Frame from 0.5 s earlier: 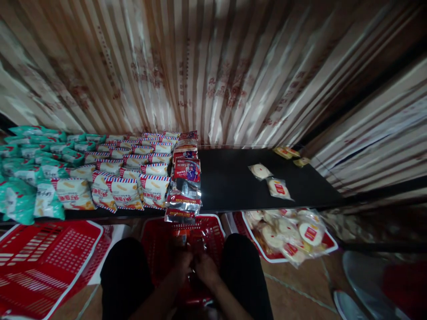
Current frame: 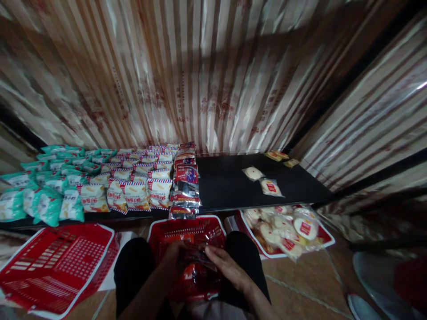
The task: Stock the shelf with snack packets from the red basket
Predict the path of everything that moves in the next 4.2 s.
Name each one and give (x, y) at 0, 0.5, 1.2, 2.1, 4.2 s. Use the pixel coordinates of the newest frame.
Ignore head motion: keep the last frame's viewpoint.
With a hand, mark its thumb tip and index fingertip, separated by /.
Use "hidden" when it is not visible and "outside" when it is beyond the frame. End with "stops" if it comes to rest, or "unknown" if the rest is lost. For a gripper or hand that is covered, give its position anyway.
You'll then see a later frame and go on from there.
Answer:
red and silver snack packet: (198, 258) (210, 260) (216, 241) (202, 197) (186, 147)
left hand: (192, 246)/(191, 246) (196, 243)/(202, 237) (194, 239)/(193, 239) (196, 206)/(190, 203) (184, 159)/(185, 153)
right hand: (207, 248)/(198, 251) (220, 272)/(207, 253) (225, 240)/(216, 239) (209, 194)/(208, 199) (187, 147)/(185, 151)

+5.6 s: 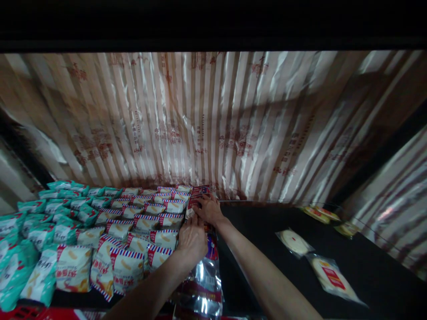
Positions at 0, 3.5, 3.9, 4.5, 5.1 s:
red and silver snack packet: (199, 197) (196, 220) stops
left hand: (202, 234)/(203, 220) outside unknown
right hand: (194, 207)/(195, 202) outside outside outside outside

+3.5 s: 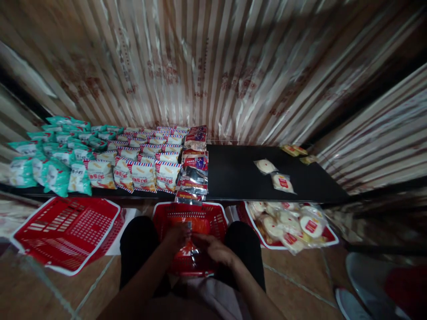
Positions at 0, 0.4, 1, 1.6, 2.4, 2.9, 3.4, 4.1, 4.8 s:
red and silver snack packet: (189, 238) (196, 242) (203, 252) (211, 208) (199, 155) (196, 151) (195, 149) (194, 144) (196, 139)
right hand: (203, 252)/(191, 237) (199, 245)/(193, 236) (214, 239)/(209, 243) (219, 186)/(215, 189) (208, 146)/(209, 148) (204, 143)/(207, 142) (204, 146)/(207, 141) (188, 151)/(191, 143) (185, 151)/(190, 143)

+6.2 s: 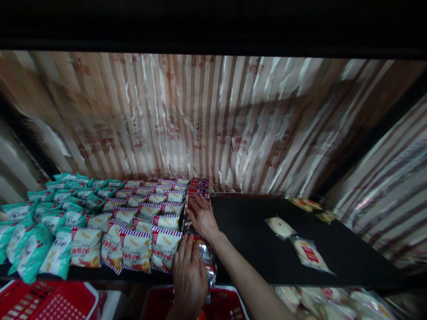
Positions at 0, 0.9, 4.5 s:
red and silver snack packet: (199, 199) (197, 207) (197, 207)
left hand: (198, 258)/(199, 242) (193, 223)/(192, 211) outside
right hand: (190, 211)/(190, 201) (213, 209)/(214, 204) outside

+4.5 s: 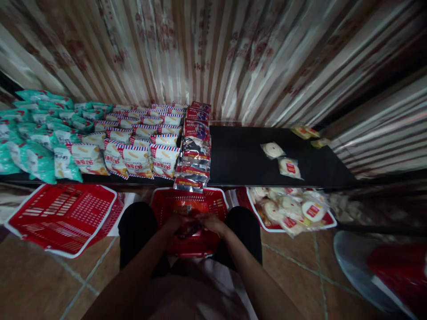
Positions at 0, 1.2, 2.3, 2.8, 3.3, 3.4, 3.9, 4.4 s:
red and silver snack packet: (191, 223) (220, 224) (231, 211) (220, 187) (213, 176) (213, 175) (206, 162) (199, 158)
left hand: (193, 221)/(192, 222) (202, 223)/(205, 229) (222, 223)/(222, 219) (208, 197)/(203, 178) (202, 185)/(193, 168) (203, 186)/(193, 168) (196, 182)/(194, 170) (187, 175)/(187, 168)
right hand: (200, 220)/(195, 219) (221, 242)/(214, 236) (243, 211)/(233, 204) (234, 179)/(232, 172) (224, 164)/(231, 155) (225, 163)/(232, 155) (216, 150)/(227, 142) (205, 147)/(210, 139)

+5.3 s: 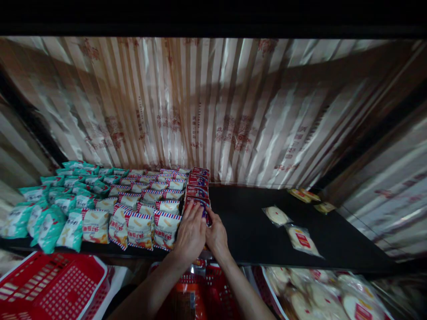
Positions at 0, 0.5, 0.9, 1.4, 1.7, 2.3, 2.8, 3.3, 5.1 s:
red and silver snack packet: (198, 216) (198, 211) (197, 210) (196, 205) (197, 203) stops
left hand: (202, 219)/(204, 208) (207, 211)/(202, 204) (203, 212)/(201, 203) (208, 220)/(201, 203) (211, 223)/(205, 207) (208, 224)/(205, 207) stops
right hand: (204, 218)/(205, 207) (206, 218)/(204, 210) (209, 216)/(205, 210) (196, 197)/(197, 188) (185, 194)/(190, 183) (184, 190)/(191, 182) (188, 188)/(191, 183) (189, 189)/(192, 181) (186, 191)/(189, 184)

